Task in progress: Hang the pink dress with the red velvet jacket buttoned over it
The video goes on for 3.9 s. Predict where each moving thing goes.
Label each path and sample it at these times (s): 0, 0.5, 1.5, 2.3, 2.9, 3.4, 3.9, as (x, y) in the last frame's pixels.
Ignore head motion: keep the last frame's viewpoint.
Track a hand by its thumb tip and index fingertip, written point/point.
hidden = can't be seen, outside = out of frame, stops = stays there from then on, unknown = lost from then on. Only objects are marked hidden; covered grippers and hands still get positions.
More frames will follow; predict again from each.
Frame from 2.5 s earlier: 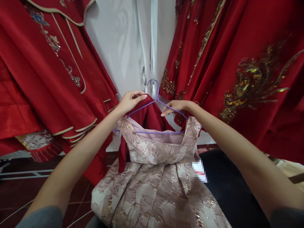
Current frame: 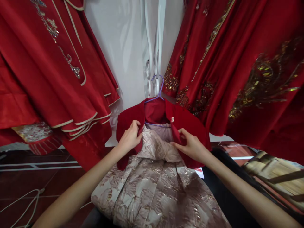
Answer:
red velvet jacket: (164, 115) (164, 115) (164, 135) (161, 135) stops
left hand: (141, 133)/(141, 126) (137, 118)/(135, 119) (146, 112)/(141, 114) (155, 122)/(154, 118) (160, 121)/(157, 120) stops
right hand: (173, 143)/(176, 138) (177, 148)/(186, 149) (163, 120)/(164, 116) (159, 119)/(161, 116) stops

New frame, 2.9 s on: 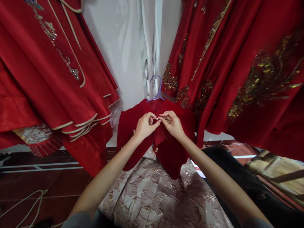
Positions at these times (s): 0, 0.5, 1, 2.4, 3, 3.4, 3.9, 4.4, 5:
red velvet jacket: (160, 136) (160, 135) (159, 136) (153, 132) (161, 133) (160, 133) stops
left hand: (159, 122)/(156, 120) (159, 122)/(156, 121) (157, 123)/(158, 121) (140, 136)/(136, 133) (140, 132)/(140, 130) (141, 134)/(140, 131) (140, 133)/(140, 132) (131, 147)/(132, 145) (139, 151)/(137, 151)
right hand: (160, 118)/(160, 117) (160, 119)/(160, 117) (159, 120)/(160, 117) (169, 126)/(170, 120) (143, 133)/(143, 129) (143, 132)/(142, 129) (143, 131)/(142, 128) (155, 151)/(155, 150) (152, 153)/(153, 152)

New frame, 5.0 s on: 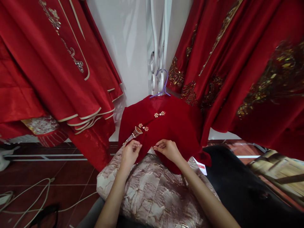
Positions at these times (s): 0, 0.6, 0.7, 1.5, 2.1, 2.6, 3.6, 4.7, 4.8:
left hand: (142, 145)/(140, 145) (142, 147)/(141, 143) (143, 146)/(141, 143) (134, 143)/(134, 140) (144, 146)/(144, 145) (147, 148)/(146, 148) (144, 128)/(146, 127) (162, 115)/(162, 115) (161, 114)/(162, 114)
right hand: (155, 148)/(156, 147) (144, 143)/(145, 142) (145, 143)/(145, 142) (155, 144)/(154, 142) (149, 149)/(148, 142) (148, 152)/(150, 146) (152, 151)/(157, 147) (171, 151)/(174, 148) (169, 151)/(172, 149)

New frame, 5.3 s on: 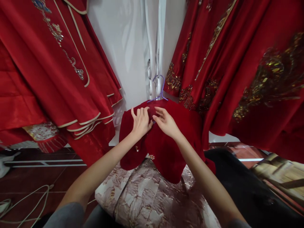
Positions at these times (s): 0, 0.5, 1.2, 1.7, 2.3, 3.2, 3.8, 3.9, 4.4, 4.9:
pink brocade dress: (153, 187) (153, 187) (153, 187) (153, 187) (157, 174) (160, 178) (158, 184) (158, 183) (159, 182) (159, 173)
red velvet jacket: (161, 138) (170, 136) (165, 113) (171, 120) (187, 136) (190, 140) (182, 136) (182, 136) (205, 166) (205, 166)
left hand: (151, 119)/(149, 110) (132, 113)/(130, 112) (132, 106)/(131, 104) (124, 115)/(122, 116) (139, 123)/(134, 123) (128, 129)/(125, 129) (141, 162)/(145, 159) (141, 159)/(143, 154) (142, 127)/(141, 128) (131, 118)/(130, 119)
right hand: (155, 118)/(156, 109) (172, 119)/(185, 109) (185, 116)/(193, 112) (190, 113)/(193, 115) (188, 111)/(190, 114) (193, 107)/(195, 110) (188, 110)/(190, 113) (188, 110)/(190, 113) (188, 110)/(191, 113) (182, 124)/(183, 124)

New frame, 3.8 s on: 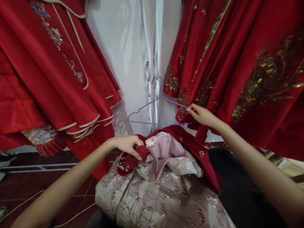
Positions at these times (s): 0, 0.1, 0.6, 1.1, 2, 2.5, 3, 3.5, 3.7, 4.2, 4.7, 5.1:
pink brocade dress: (159, 184) (160, 183) (161, 181) (160, 174) (160, 172) (161, 170) (160, 172) (162, 174) (163, 176) (161, 178) stops
red velvet jacket: (181, 136) (182, 136) (205, 165) stops
left hand: (141, 163)/(145, 160) (141, 160)/(143, 155) (142, 128)/(141, 129) (131, 119)/(130, 120) (128, 116)/(126, 117) (123, 116)/(121, 118) (123, 122)/(124, 118) (144, 107)/(146, 110) (144, 107)/(146, 111) (143, 107)/(144, 112) (144, 107)/(145, 113) (145, 108)/(147, 114)
right hand: (187, 110)/(189, 113) (187, 110)/(189, 113) (187, 110)/(190, 114) (181, 124)/(182, 124) (181, 134)/(190, 137) (194, 115)/(204, 117) (194, 120)/(200, 124) (198, 127)/(199, 131) (204, 127)/(210, 129) (210, 123)/(209, 122) (201, 110)/(199, 111) (186, 111)/(181, 104)

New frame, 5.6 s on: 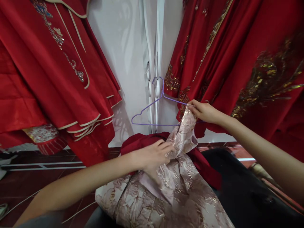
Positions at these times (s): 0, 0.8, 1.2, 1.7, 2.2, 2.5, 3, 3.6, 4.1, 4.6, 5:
pink brocade dress: (161, 181) (160, 174) (160, 172) (161, 173) stops
red velvet jacket: (140, 142) (140, 142) (140, 142) (140, 142) (140, 142) (126, 156) (123, 141) (147, 112) (152, 114) (162, 113) (161, 112)
left hand: (166, 179)/(170, 163) (123, 135)/(124, 134) (125, 126)/(129, 123) (139, 106)/(139, 103) (135, 126)/(127, 123) (128, 150)/(126, 146) (132, 111)/(132, 112) (143, 100)/(142, 102) (141, 101)/(140, 104) (141, 102)/(141, 105) (130, 98)/(131, 99)
right hand: (189, 107)/(187, 108) (187, 109)/(188, 112) (187, 110)/(188, 112) (184, 112)/(185, 115) (187, 111)/(188, 111) (185, 111)/(188, 113) (187, 106)/(191, 113) (164, 121)/(163, 123) (166, 119)/(167, 116) (189, 100)/(185, 98) (209, 104)/(204, 101)

